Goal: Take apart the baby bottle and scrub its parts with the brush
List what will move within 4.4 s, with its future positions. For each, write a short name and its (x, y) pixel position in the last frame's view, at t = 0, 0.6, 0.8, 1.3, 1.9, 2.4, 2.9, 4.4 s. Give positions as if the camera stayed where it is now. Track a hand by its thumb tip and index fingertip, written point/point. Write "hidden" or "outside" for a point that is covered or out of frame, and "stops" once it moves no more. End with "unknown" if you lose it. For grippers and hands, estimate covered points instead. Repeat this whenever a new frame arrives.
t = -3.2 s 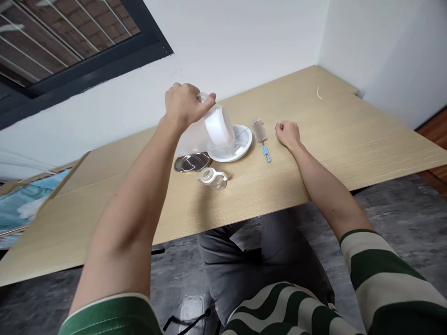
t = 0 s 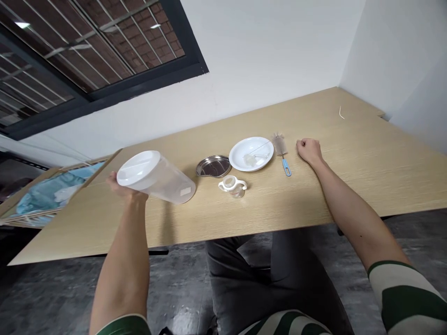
left hand: (108, 170)/(127, 176) (86, 180)/(114, 181) (70, 184)/(91, 191) (196, 156)/(201, 160) (203, 148)/(212, 162) (204, 156)/(212, 171) (210, 158)/(214, 162) (241, 160)/(252, 156)
right hand: (299, 142)/(299, 150) (299, 142)/(298, 151) (299, 143)/(298, 151) (299, 143)/(298, 151) (298, 141)/(297, 146) (296, 137)/(294, 143) (276, 164)/(290, 169) (286, 153)/(288, 155)

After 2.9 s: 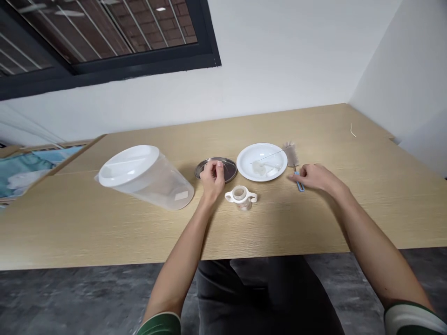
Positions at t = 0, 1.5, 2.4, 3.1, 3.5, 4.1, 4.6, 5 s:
bottle brush with blue handle: (295, 167) (294, 158) (275, 150) (280, 148) (276, 152) stops
clear plastic bottle cap: (259, 167) (261, 164) (239, 153) (230, 158) stops
left hand: (219, 162)/(222, 167) (250, 167)/(261, 164) (242, 160)/(232, 149) (235, 165)/(221, 153) (237, 167)/(221, 154) (230, 162)/(224, 155) (224, 158)/(229, 155) (224, 156)/(230, 157)
right hand: (289, 177)/(304, 184) (300, 166)/(300, 168) (299, 156)/(293, 159) (292, 164)/(293, 162) (288, 166)/(288, 164) stops

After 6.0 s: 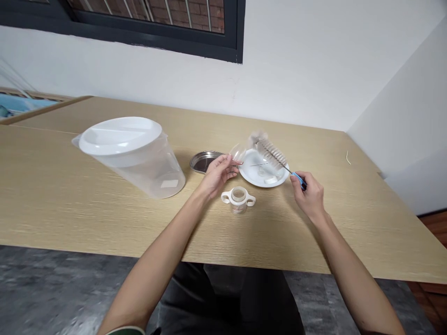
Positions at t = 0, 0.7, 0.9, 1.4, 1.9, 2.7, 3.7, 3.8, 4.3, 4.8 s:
bottle brush with blue handle: (279, 161) (275, 166) (278, 163) (272, 168) (275, 165) (270, 169) (272, 169) (274, 166) stops
clear plastic bottle cap: (237, 154) (236, 152) (235, 152) (235, 150) (234, 150) (230, 159) (231, 161) (233, 161) (235, 158) (231, 161)
left hand: (233, 155)/(233, 161) (233, 153)/(233, 160) (231, 153)/(231, 159) (231, 153)/(232, 158) (229, 153)/(232, 157) (224, 156)/(233, 161) (227, 155)/(235, 150) (227, 154)/(235, 151) (235, 158)/(236, 153) (231, 157)/(230, 149)

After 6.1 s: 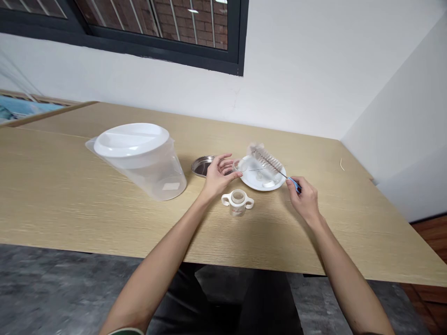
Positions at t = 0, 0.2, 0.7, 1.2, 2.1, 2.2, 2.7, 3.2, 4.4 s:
bottle brush with blue handle: (275, 167) (272, 169) (269, 172) (273, 172) (268, 170) (267, 172) (280, 165) (269, 170) (266, 168)
right hand: (288, 182)/(287, 182) (286, 185)/(286, 183) (285, 185)/(285, 184) (286, 184)/(286, 185) (282, 187)/(282, 183) (281, 187)/(281, 184) (289, 182)/(292, 180) (286, 183)/(282, 182) (282, 187)/(276, 181)

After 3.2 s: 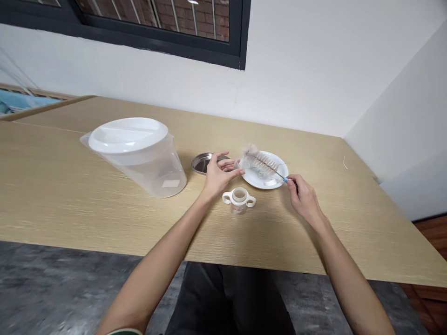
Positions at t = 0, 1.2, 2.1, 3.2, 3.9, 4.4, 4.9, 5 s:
left hand: (245, 172)/(228, 154) (246, 173)/(228, 154) (242, 169)/(224, 153) (234, 160)/(227, 148) (237, 163)/(234, 155) stops

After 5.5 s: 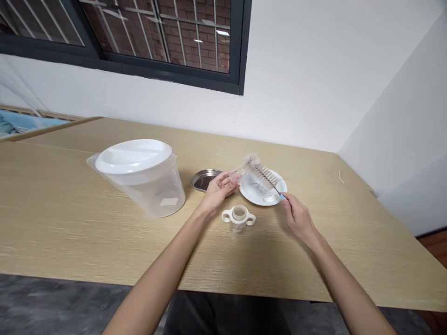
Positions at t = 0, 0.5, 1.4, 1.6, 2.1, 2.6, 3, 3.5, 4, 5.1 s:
bottle brush with blue handle: (270, 181) (272, 179) (277, 180) (270, 183) (272, 181) (270, 183) (274, 181) (274, 181) (274, 182) (280, 176)
left hand: (238, 180)/(236, 173) (240, 181)/(235, 171) (242, 185)/(237, 171) (242, 185)/(237, 172) (239, 181)/(233, 170) (239, 182)/(232, 169) (241, 185)/(234, 170) (242, 185)/(235, 170) (238, 178)/(234, 171) (230, 170)/(233, 177)
right hand: (284, 202)/(278, 195) (287, 202)/(281, 194) (290, 200)/(285, 194) (286, 203)/(281, 196) (286, 201)/(282, 195) (286, 202)/(282, 196) (288, 200)/(284, 194) (289, 202)/(284, 195) (288, 201)/(284, 195) (294, 200)/(288, 192)

